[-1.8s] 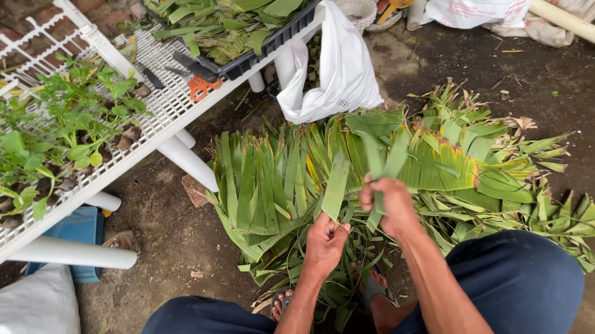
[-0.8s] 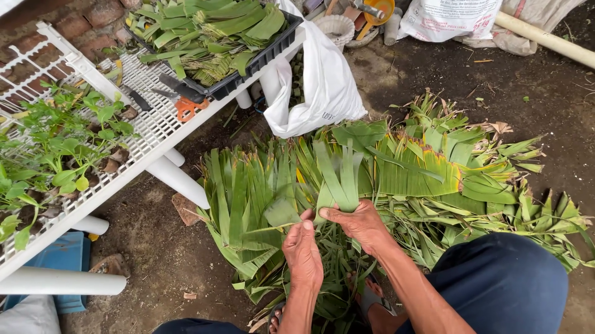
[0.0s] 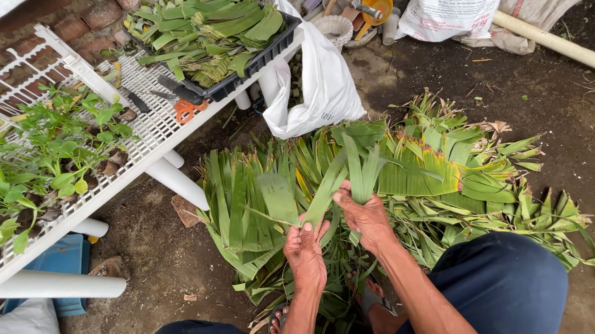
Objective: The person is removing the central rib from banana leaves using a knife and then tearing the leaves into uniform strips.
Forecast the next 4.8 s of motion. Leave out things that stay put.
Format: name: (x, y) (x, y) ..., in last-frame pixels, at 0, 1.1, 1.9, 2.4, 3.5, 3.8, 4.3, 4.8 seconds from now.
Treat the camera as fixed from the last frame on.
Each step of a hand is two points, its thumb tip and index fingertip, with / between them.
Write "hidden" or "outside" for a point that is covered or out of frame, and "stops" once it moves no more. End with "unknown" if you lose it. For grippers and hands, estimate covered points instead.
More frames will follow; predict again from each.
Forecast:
banana leaf section: (282, 202) (278, 214) (299, 208) (285, 201) (280, 195) (322, 183) (317, 184) (316, 182)
bunch of banana leaf strips: (361, 173) (355, 173) (348, 183) (373, 185) (364, 182) (353, 179) stops
left hand: (309, 226)/(310, 215) (286, 223)/(294, 213) (303, 221)/(318, 226) (301, 224)/(313, 218) (297, 218)/(312, 207) (325, 224)/(336, 222) (310, 219)/(312, 211) (316, 219)/(319, 219)
right hand: (339, 199)/(341, 189) (336, 205)/(330, 205) (327, 205)/(328, 203) (362, 179)/(363, 186) (339, 199)/(333, 211) (331, 209)/(334, 213) (330, 214)/(330, 212) (330, 214)/(332, 216)

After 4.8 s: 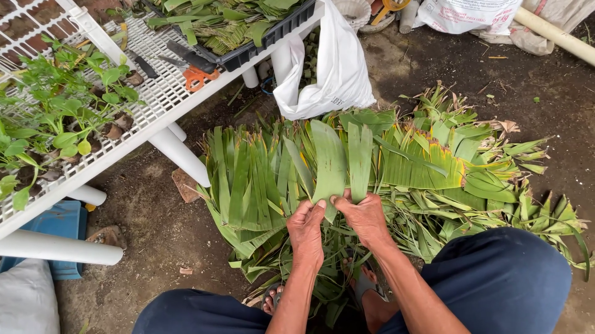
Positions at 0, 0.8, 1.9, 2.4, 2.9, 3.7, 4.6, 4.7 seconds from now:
banana leaf section: (325, 167) (290, 168) (313, 180) (310, 177) (310, 176) (310, 174) (307, 180) (290, 165)
bunch of banana leaf strips: (360, 165) (473, 172) (367, 181) (353, 174) (358, 173) (355, 165) (373, 163) (411, 157)
left hand: (323, 204)/(325, 204) (306, 198)/(313, 198) (309, 202)/(312, 201) (311, 202)/(310, 197) (319, 204)/(314, 197) (321, 206)/(321, 200) (310, 199)/(313, 201) (305, 201)/(311, 202)
right hand: (337, 200)/(339, 202) (441, 148)/(435, 156) (361, 172)/(348, 181) (328, 196)/(331, 203) (328, 199)/(335, 203) (327, 193)/(330, 196) (348, 175)/(352, 180) (384, 155)/(385, 162)

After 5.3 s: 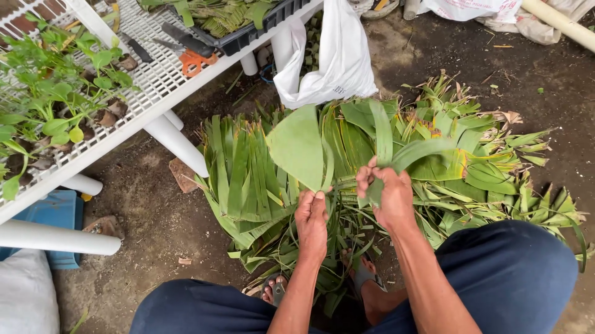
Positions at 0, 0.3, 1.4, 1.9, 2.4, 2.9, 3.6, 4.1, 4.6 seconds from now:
banana leaf section: (299, 150) (327, 151) (327, 162) (296, 168) (301, 163) (324, 166) (280, 169) (294, 168) (314, 170)
bunch of banana leaf strips: (390, 153) (372, 144) (363, 149) (427, 130) (373, 154) (452, 131) (383, 157) (357, 161) (348, 154)
left hand: (319, 194)/(329, 188) (329, 197)/(339, 191) (326, 188)/(331, 184) (316, 189)/(323, 182) (304, 189)/(307, 181) (317, 189)/(324, 185) (286, 188)/(289, 184) (299, 191)/(302, 190) (317, 189)/(319, 185)
right hand: (377, 167)/(369, 160) (346, 174)/(346, 170) (340, 177)/(346, 190) (394, 137)/(393, 137) (349, 169)/(353, 173) (428, 132)/(435, 139) (351, 164)/(338, 170) (336, 175)/(326, 180) (328, 181)/(331, 185)

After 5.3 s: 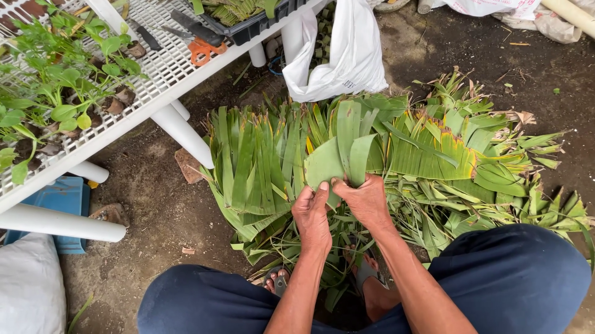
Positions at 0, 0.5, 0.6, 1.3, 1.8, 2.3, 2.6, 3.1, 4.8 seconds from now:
banana leaf section: (324, 167) (334, 171) (325, 169) (308, 166) (298, 163) (188, 180) (207, 177) (243, 182) (148, 237)
bunch of banana leaf strips: (354, 150) (374, 140) (412, 130) (364, 160) (421, 140) (426, 143) (394, 146) (346, 179) hidden
left hand: (325, 184)/(327, 179) (330, 187)/(332, 179) (325, 186)/(327, 179) (310, 181)/(316, 176) (300, 184)/(307, 184) (204, 192)/(209, 198) (216, 199)/(220, 199) (245, 204)/(250, 203) (231, 238)/(221, 230)
right hand: (334, 183)/(335, 186) (352, 165)/(354, 160) (376, 149)/(380, 144) (334, 179)/(338, 178) (400, 152)/(397, 153) (407, 140)/(394, 147) (383, 147)/(360, 155) (334, 175)/(320, 189) (575, 195)/(561, 202)

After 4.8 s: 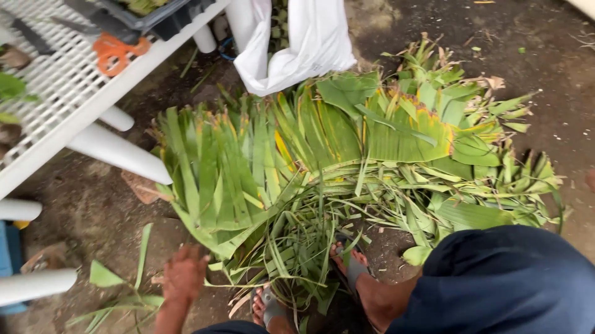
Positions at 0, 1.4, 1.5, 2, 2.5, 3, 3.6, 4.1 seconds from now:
bunch of banana leaf strips: hidden (446, 145) (455, 141) (435, 115) (338, 136) (313, 97) (384, 142) (418, 144)
large yellow-edged banana leaf: (316, 150) (338, 146) (337, 143) (301, 136) (270, 185) (254, 159) (231, 189) (238, 187)
left hand: (205, 260)/(192, 253) (233, 231)/(243, 197) (232, 217)/(229, 192) (156, 195)/(143, 180) (192, 271)/(169, 261) (262, 232)/(246, 201) (168, 241)/(162, 208) (265, 251)/(255, 210)
right hand: (552, 162)/(539, 171) (425, 162)/(425, 163) (436, 149)/(435, 150) (425, 99)/(425, 104) (325, 156)/(329, 152) (287, 125)/(292, 124) (369, 152)/(361, 159) (403, 159)/(414, 176)

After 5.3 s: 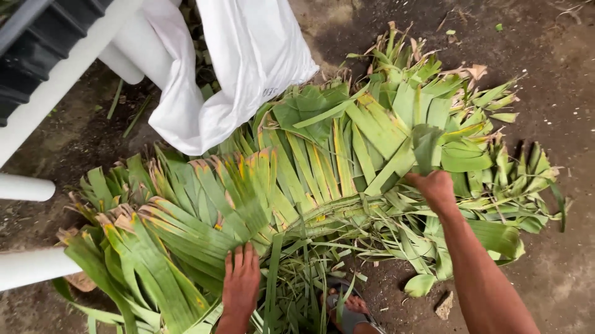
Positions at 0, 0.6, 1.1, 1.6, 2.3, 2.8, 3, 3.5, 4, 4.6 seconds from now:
bunch of banana leaf strips: (425, 150) (441, 143) (404, 53) (380, 161) (377, 158) (382, 154) (372, 155) (332, 200) (340, 230) (333, 236)
large yellow-edged banana leaf: (191, 232) (207, 220) (203, 217) (154, 258) stops
large split banana leaf: (321, 176) (310, 194) (199, 259) (240, 256) (267, 226) (271, 217) (261, 240) outside stops
small yellowish banana leaf piece: hidden hidden hidden hidden (320, 170) (321, 173) (320, 175) (283, 207) (245, 274) (269, 264)
left hand: (242, 279)/(249, 250) (256, 271)/(240, 245) (230, 259)/(228, 234) (117, 323)/(124, 278) outside/(121, 313) (259, 333)/(262, 310) (287, 286)/(305, 276) (290, 241)/(296, 247) (247, 310)/(250, 277) (258, 301)/(266, 280)
right hand: (406, 179)/(417, 191) (438, 144)/(439, 124) (391, 61)/(394, 63) (367, 185)/(368, 183) (365, 181)/(362, 188) (351, 175)/(365, 175) (347, 171)/(355, 173) (316, 235)/(325, 245) (330, 242)/(314, 254) (305, 259)/(306, 262)

